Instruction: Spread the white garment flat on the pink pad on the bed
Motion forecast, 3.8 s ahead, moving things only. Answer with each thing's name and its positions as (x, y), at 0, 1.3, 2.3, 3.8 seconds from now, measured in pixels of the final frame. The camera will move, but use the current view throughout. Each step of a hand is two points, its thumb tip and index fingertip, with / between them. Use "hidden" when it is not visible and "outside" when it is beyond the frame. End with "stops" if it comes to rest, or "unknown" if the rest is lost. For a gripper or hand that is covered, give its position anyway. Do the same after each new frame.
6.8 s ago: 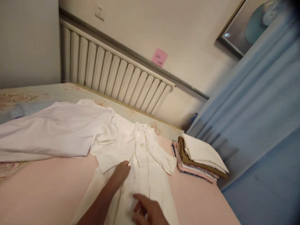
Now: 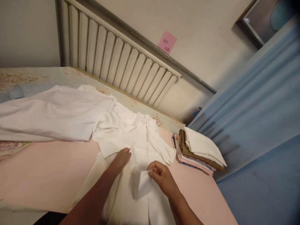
right hand: (149, 170)/(148, 171) (112, 201)/(117, 194) (106, 204)/(111, 207) (158, 129)/(153, 127)

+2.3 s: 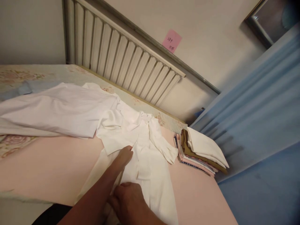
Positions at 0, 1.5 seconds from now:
right hand: (110, 199)/(114, 202) (161, 128)/(156, 126)

